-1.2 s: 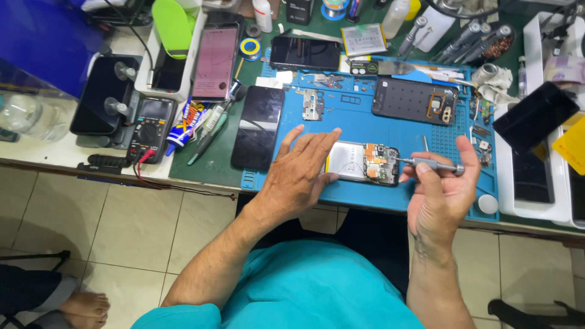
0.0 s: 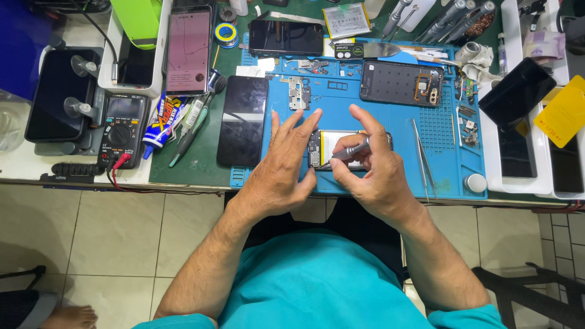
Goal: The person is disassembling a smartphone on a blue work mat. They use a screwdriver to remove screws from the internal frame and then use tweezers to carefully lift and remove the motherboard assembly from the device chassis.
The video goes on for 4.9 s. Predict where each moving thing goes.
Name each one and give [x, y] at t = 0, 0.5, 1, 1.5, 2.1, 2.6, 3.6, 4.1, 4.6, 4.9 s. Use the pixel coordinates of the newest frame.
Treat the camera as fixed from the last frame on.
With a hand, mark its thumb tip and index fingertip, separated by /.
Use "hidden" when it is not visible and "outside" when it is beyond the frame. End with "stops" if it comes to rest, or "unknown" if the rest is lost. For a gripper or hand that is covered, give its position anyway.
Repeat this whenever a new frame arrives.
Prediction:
silver precision screwdriver: [349, 152] [346, 152] [317, 141] [314, 140] [323, 144] [321, 137] [382, 104] [365, 99] [377, 118] [345, 153]
left hand: [310, 170]/[321, 112] [310, 170]/[320, 112] [308, 171]/[319, 114] [309, 170]/[316, 115] [308, 174]/[315, 115] [307, 172]/[313, 113] [285, 127]/[302, 110] [306, 126]/[329, 100] [298, 112]/[309, 109] [301, 143]/[299, 143]
right hand: [334, 162]/[356, 109] [334, 161]/[347, 111] [309, 160]/[317, 152] [327, 167]/[321, 166] [324, 171]/[317, 161] [322, 173]/[321, 158] [373, 98]/[377, 94] [352, 94]/[354, 95] [363, 117]/[368, 111] [336, 156]/[339, 154]

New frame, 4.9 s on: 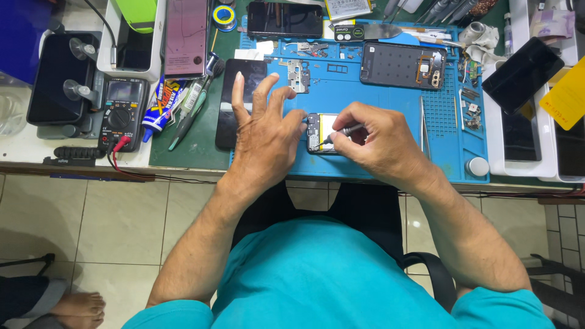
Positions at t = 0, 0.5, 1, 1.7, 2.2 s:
silver precision screwdriver: [344, 133] [334, 135] [327, 135] hidden hidden
left hand: [299, 123]/[298, 124] [296, 153]/[308, 129] [295, 153]/[310, 130] [299, 154]/[298, 142] [299, 154]/[304, 136]
right hand: [335, 136]/[338, 134] [330, 138]/[330, 136] [321, 137]/[326, 136] [318, 157]/[306, 150] [314, 154]/[311, 145]

